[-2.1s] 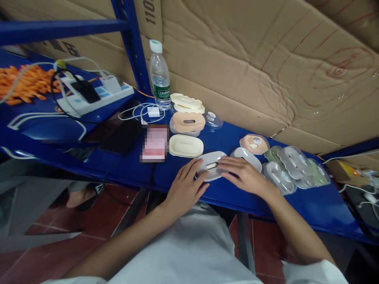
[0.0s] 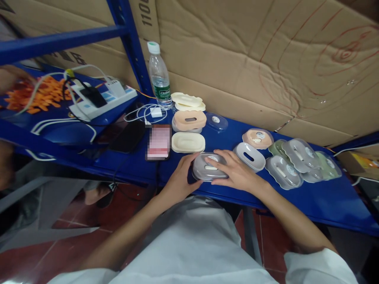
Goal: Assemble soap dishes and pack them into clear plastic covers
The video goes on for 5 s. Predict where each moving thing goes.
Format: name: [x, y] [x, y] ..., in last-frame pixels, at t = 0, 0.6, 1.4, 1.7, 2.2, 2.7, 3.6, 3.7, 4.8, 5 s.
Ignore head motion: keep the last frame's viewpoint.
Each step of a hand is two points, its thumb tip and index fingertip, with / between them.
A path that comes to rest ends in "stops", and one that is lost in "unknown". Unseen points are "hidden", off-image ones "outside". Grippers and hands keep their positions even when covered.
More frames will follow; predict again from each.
gray slotted soap dish: [210, 169] [228, 140] [237, 129] stops
gray slotted soap dish: [249, 157] [249, 157] [244, 155] [236, 153] [213, 162] [212, 166] [211, 171] [211, 172] [246, 124] [247, 123]
clear plastic cover: [210, 164] [229, 136] [238, 124] stops
clear plastic cover: [217, 121] [217, 121] [217, 121] [217, 121] [217, 121] [218, 125] [211, 168] [211, 169] [246, 121] [247, 120]
cream soap dish base: [188, 143] [188, 143] [203, 158] [219, 169] [211, 172] [212, 177] hidden hidden hidden hidden
left hand: [201, 179]/[199, 154] [200, 174]/[204, 158] [202, 171]/[207, 167] [211, 178]/[216, 166] [203, 174]/[205, 165] [203, 180]/[204, 173] [202, 181]/[203, 157] [202, 181]/[204, 157] [200, 175]/[205, 166] [201, 175]/[206, 167]
right hand: [212, 182]/[205, 160] [228, 155]/[219, 143] [237, 166]/[232, 154] [231, 167]/[225, 156] [220, 156]/[212, 143] [208, 140]/[210, 131] [216, 185]/[206, 174] [214, 185]/[206, 175] [243, 129]/[248, 117] [246, 130]/[251, 116]

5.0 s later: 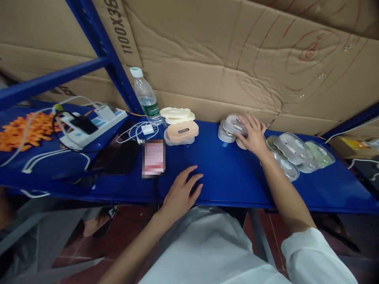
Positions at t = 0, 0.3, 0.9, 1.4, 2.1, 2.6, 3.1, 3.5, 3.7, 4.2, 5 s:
peach slotted soap dish: [183, 130] [185, 130] [212, 142] [216, 144] [228, 141] [228, 141] [228, 141] [228, 141] [225, 133] [231, 171] [220, 192]
gray slotted soap dish: [179, 141] [180, 141] [183, 140] [205, 166] [202, 165] [182, 148] stops
cream soap dish base: [176, 113] [176, 113] [176, 113] [176, 113] [186, 115] [196, 128] [207, 169] [210, 178] [206, 172] [205, 174] [210, 189]
left hand: [199, 184]/[203, 176] [190, 152]/[192, 136] [196, 155]/[194, 141] [204, 179]/[211, 169] [177, 118]/[179, 118] [194, 129]/[196, 122] [205, 167]/[201, 157] [202, 191]/[211, 175] [198, 187]/[205, 172] [199, 186]/[195, 162] [203, 193]/[206, 176]
right hand: [237, 133]/[239, 119] [233, 138]/[232, 125] [216, 152]/[211, 147] [216, 151]/[212, 147] [205, 177]/[199, 162] [206, 165]/[202, 150] [217, 148]/[211, 139] [216, 149]/[211, 137] [217, 148]/[210, 136] [218, 154]/[212, 145] [221, 190]/[216, 181]

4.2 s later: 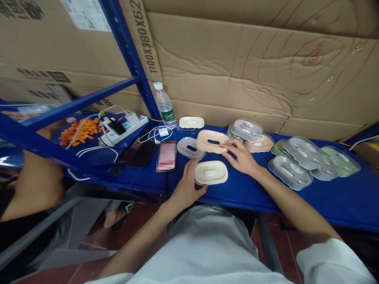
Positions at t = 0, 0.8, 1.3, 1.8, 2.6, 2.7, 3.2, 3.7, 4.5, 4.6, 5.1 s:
peach slotted soap dish: [213, 142] [215, 173] [211, 177] [198, 172] [201, 173] [201, 172] [201, 176] [207, 177] [213, 178] [213, 178] [221, 177]
cream soap dish base: [211, 172] [215, 186] [213, 187] hidden hidden hidden hidden hidden hidden hidden hidden
cream soap dish base: [191, 122] [191, 122] [191, 122] [189, 121] [210, 135] stops
clear plastic cover: hidden hidden hidden [184, 127] [185, 126] [186, 126] [209, 173] [210, 176] [214, 175] [215, 175] [222, 175]
left hand: [205, 184]/[201, 160] [208, 190]/[211, 173] [206, 186]/[205, 179] [204, 186]/[202, 179] [205, 187]/[203, 179] [205, 187]/[203, 178] [204, 189]/[194, 160] [204, 190]/[203, 167] [206, 189]/[205, 171] stops
right hand: [224, 154]/[219, 146] [226, 189]/[221, 180] [222, 167]/[214, 157] [198, 130]/[194, 123] [189, 133]/[192, 123] [190, 132]/[192, 121] [220, 187]/[216, 166] [219, 194]/[213, 176] [224, 193]/[219, 176] [224, 193]/[220, 175] [233, 189]/[228, 172]

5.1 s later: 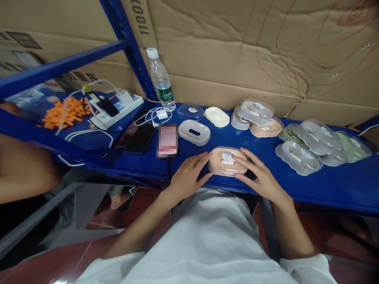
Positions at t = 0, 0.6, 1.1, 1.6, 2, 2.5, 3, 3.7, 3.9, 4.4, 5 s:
peach slotted soap dish: [227, 162] [257, 143] stops
gray slotted soap dish: [194, 132] [194, 132] [194, 132] [194, 132] [194, 131] [196, 132] [207, 162] [210, 152] [214, 153] [220, 151] [218, 154]
cream soap dish base: [217, 117] [217, 117] [218, 118] [222, 130] [219, 128] [223, 132] [218, 141] [229, 158] [227, 165] [219, 164] [219, 166]
clear plastic cover: [227, 159] [257, 140] stops
left hand: [210, 173]/[212, 153] [208, 170]/[212, 163] [222, 130]/[223, 125] [216, 147]/[223, 130] [195, 149]/[206, 127] [197, 141]/[201, 132] [211, 177]/[213, 171] [209, 165]/[214, 159] [207, 166]/[218, 159] [212, 167]/[214, 148] [211, 166]/[212, 153]
right hand: [238, 174]/[234, 156] [240, 168]/[235, 161] [241, 168]/[235, 161] [241, 169]/[236, 161] [222, 150]/[217, 138] [218, 147]/[216, 137] [227, 164]/[216, 149] [234, 167]/[240, 145] [227, 172]/[229, 151] [231, 165]/[233, 153] [230, 169]/[230, 148]

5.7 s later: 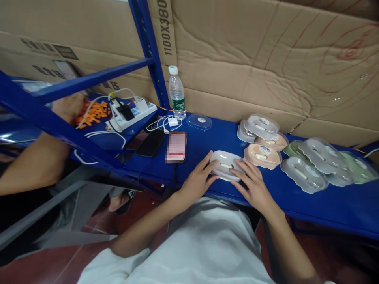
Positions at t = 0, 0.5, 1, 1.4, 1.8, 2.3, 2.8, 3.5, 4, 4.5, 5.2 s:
gray slotted soap dish: [226, 166] [227, 167] [225, 163] [225, 163] [224, 163] [229, 163] [230, 163] [227, 164] [226, 163] [221, 157] [221, 156]
clear plastic cover: [199, 121] [199, 121] [203, 123] [212, 136] [228, 143] [230, 159] [231, 160] [228, 161] [227, 160] [223, 153] [224, 153]
left hand: [218, 176]/[220, 161] [213, 177]/[219, 165] [202, 131]/[209, 121] [209, 145]/[214, 134] [219, 148]/[226, 139] [223, 175]/[232, 159] [228, 175]/[231, 153] [218, 173]/[221, 151] [181, 160]/[175, 142] [181, 158]/[176, 143] [215, 160]/[222, 144]
right hand: [234, 182]/[229, 170] [233, 184]/[227, 175] [234, 180]/[231, 166] [234, 180]/[231, 166] [234, 177]/[235, 159] [237, 176]/[237, 159] [239, 175]/[239, 158] [238, 177]/[238, 161] [239, 177]/[237, 160] [231, 170]/[229, 155] [232, 167]/[230, 154]

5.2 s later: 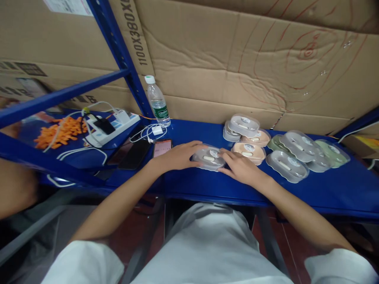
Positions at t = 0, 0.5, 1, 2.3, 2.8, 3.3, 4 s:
peach slotted soap dish: [248, 153] [248, 153] [248, 153] [248, 153] [231, 160] [215, 167] [205, 155]
gray slotted soap dish: [208, 159] [200, 153] [201, 155] [193, 138] [193, 137] [196, 137] [196, 135]
clear plastic cover: [249, 150] [249, 150] [249, 150] [249, 150] [237, 150] [217, 142] [217, 142]
clear plastic cover: [209, 156] [201, 150] [202, 152] [194, 134] [191, 125] [196, 125] [196, 125]
left hand: [202, 165]/[208, 147] [193, 160]/[196, 143] [194, 161]/[197, 146] [189, 145]/[189, 135] [187, 131]/[187, 125] [195, 144]/[196, 140] [192, 136]/[192, 137]
right hand: [220, 169]/[216, 156] [210, 165]/[203, 150] [210, 166]/[204, 151] [219, 157]/[216, 142] [232, 158]/[227, 147] [212, 176]/[211, 165] [208, 166]/[203, 160]

